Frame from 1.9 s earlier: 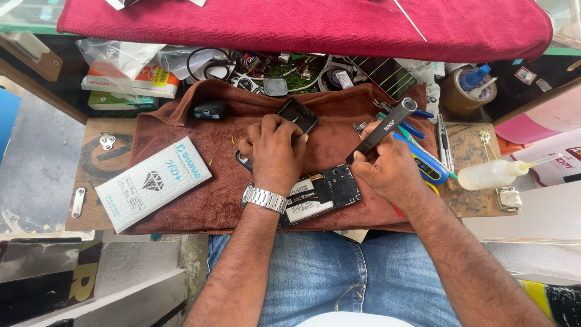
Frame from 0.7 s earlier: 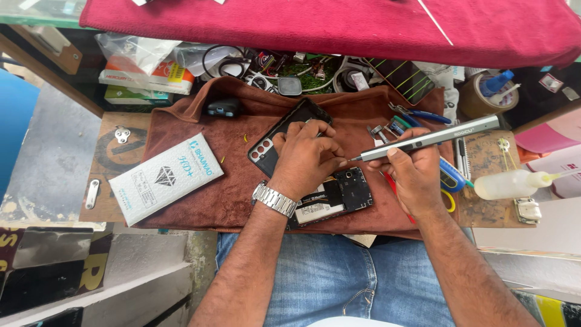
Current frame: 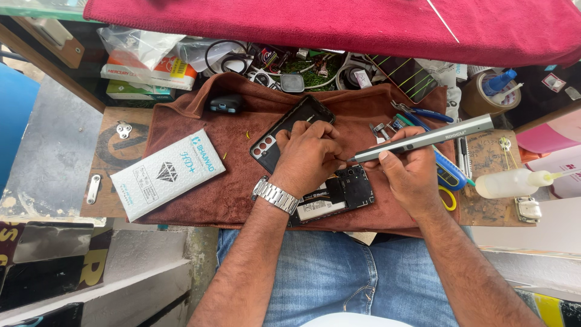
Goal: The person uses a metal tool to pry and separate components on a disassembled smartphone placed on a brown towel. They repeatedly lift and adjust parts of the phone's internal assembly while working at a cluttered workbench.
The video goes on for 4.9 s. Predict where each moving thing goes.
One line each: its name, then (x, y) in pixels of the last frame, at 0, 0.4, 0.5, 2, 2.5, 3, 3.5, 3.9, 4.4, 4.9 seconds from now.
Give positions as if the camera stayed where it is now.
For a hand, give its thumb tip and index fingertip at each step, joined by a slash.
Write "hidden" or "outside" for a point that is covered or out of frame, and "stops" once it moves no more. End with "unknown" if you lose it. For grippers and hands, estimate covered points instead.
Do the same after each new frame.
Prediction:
grey electric screwdriver: (422, 140) (410, 142) (403, 145) (380, 151) (375, 136) (369, 142) (375, 142) (376, 140) stops
left hand: (345, 171)/(340, 160) (336, 180)/(340, 171) (331, 183)/(338, 173) (332, 186)/(335, 173) (336, 178)/(337, 164) (311, 153)/(306, 149) (297, 147)/(297, 144) (302, 148)/(302, 146) (320, 149)/(310, 151) (321, 156)/(322, 158)
right hand: (386, 151)/(392, 141) (373, 159)/(381, 147) (368, 164)/(376, 149) (357, 174)/(353, 160) (353, 168)/(354, 154) (346, 171)/(346, 158) (349, 169)/(354, 158) stops

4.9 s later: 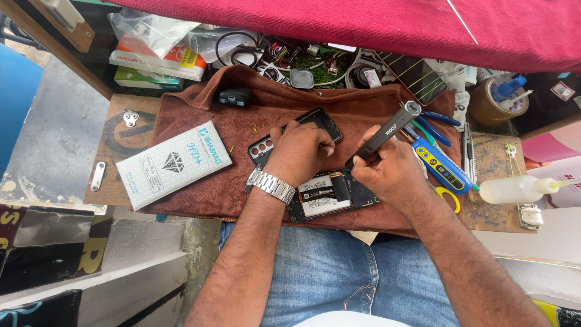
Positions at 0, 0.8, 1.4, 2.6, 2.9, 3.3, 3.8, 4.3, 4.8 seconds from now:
grey electric screwdriver: (384, 134) (383, 136) (441, 149) (461, 190) (442, 196) (435, 194) (432, 190) stops
left hand: (328, 153)/(329, 154) (333, 161)/(330, 161) (351, 173)/(349, 168) (373, 209)/(379, 202) (366, 209)/(378, 204) (366, 211)/(379, 203) (343, 155)/(341, 137) (331, 150)/(313, 117) (310, 138)/(310, 132)
right hand: (357, 163)/(365, 154) (355, 164)/(360, 153) (397, 156)/(403, 147) (414, 200)/(419, 188) (405, 205)/(409, 193) (401, 208)/(402, 193) (399, 203)/(404, 193) stops

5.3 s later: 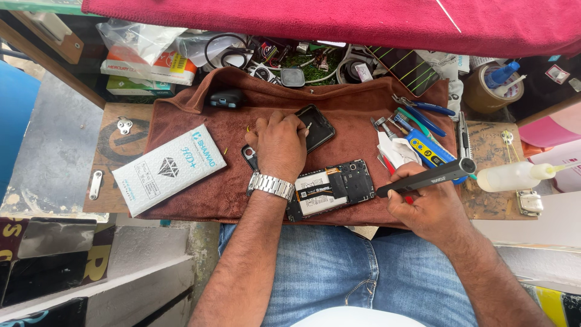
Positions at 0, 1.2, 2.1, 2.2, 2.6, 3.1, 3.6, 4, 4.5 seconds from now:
grey electric screwdriver: (425, 179) (423, 183) (458, 169) (457, 169) (443, 167) (414, 184) (392, 179) (393, 184) (408, 176)
left hand: (304, 133)/(301, 128) (354, 171)/(350, 173) (367, 188)/(361, 180) (366, 188)/(361, 181) (359, 200)/(358, 195) (341, 206)/(348, 200) (337, 213)/(350, 166) (344, 205)/(351, 154) (333, 169)/(338, 129)
right hand: (392, 197)/(396, 186) (390, 199)/(390, 191) (412, 173)/(412, 167) (411, 174)/(410, 167) (399, 180)/(399, 172) (377, 200)/(375, 185) (364, 200)/(366, 188) (367, 199)/(367, 186) (373, 192)/(372, 183)

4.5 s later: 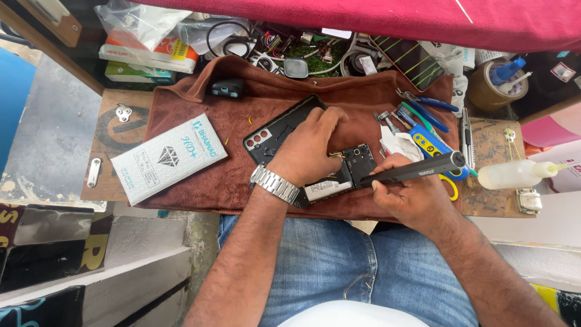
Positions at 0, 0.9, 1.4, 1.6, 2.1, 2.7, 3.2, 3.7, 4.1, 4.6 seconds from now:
grey electric screwdriver: (412, 171) (403, 171) (404, 173) (400, 169) (394, 167) (438, 129) (386, 139) (416, 132) (418, 130) (419, 135)
left hand: (336, 163)/(342, 122) (275, 119)/(266, 104) (279, 122)/(271, 107) (280, 124)/(270, 107) (280, 126)/(270, 112) (281, 128)/(271, 113) (271, 120)/(267, 117) (300, 139)/(291, 130) (336, 177)/(331, 148) (338, 178)/(332, 148)
right hand: (376, 187)/(375, 177) (373, 191)/(369, 179) (374, 190)/(371, 179) (370, 188)/(368, 180) (368, 187)/(365, 177) (405, 146)/(401, 137) (382, 153)/(393, 123) (404, 142)/(415, 126) (383, 155)/(402, 128) (387, 157)/(404, 133)

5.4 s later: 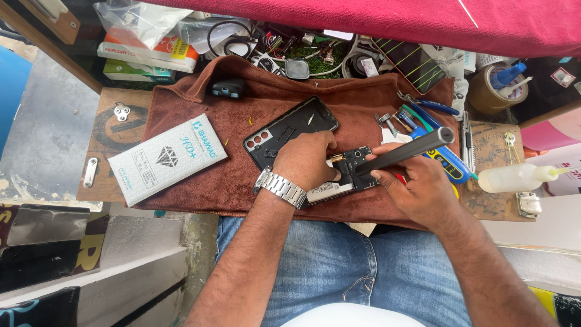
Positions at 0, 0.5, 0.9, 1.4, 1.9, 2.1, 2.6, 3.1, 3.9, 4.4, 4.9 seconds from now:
grey electric screwdriver: (404, 152) (398, 152) (392, 151) (474, 142) (456, 152) (455, 152) (451, 168) (429, 179) (431, 170) (450, 147) (447, 148)
left hand: (337, 181)/(332, 150) (336, 179)/(332, 151) (336, 179)/(332, 152) (338, 179)/(335, 149) (334, 179)/(342, 149) (335, 180)/(343, 150) (336, 181)/(344, 153) (336, 182)/(343, 153) (338, 183)/(345, 153) (357, 187)/(349, 151) (357, 189)/(349, 152)
right hand: (377, 176)/(376, 156) (369, 174)/(368, 159) (370, 173)/(364, 162) (436, 161)/(444, 143) (423, 167)/(431, 150) (423, 167)/(432, 150) (410, 180)/(421, 164) (396, 189)/(399, 173) (398, 186)/(401, 173) (409, 161)/(420, 145) (407, 161)/(417, 146)

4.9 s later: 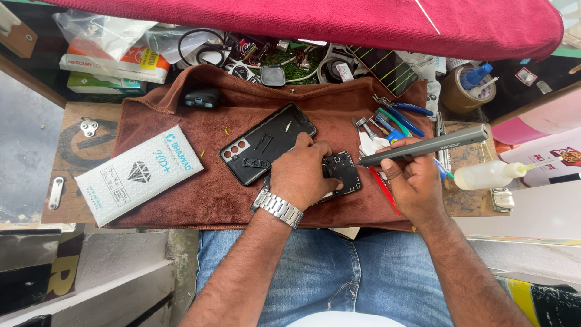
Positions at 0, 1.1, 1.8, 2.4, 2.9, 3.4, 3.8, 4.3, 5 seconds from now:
grey electric screwdriver: (423, 147) (402, 148) (409, 135) (406, 126) (387, 125) (376, 123) (356, 146) (394, 128) (373, 131)
opened smartphone with exposed battery: (315, 183) (315, 182) (315, 183) (316, 183) (315, 183) (312, 183) (275, 210) (315, 181) (312, 182)
left hand: (339, 191)/(329, 155) (337, 191)/(328, 155) (339, 191)/(329, 155) (339, 192)/(327, 155) (338, 192)/(327, 154) (334, 188)/(326, 154) (299, 214)/(290, 179) (332, 186)/(322, 152) (330, 189)/(318, 156)
right hand: (386, 162)/(394, 147) (369, 164)/(371, 151) (378, 160)/(381, 140) (371, 147)/(379, 132) (363, 149)/(361, 137) (357, 150)/(356, 140) (329, 166)/(337, 148) (363, 147)/(372, 128) (345, 152)/(350, 135)

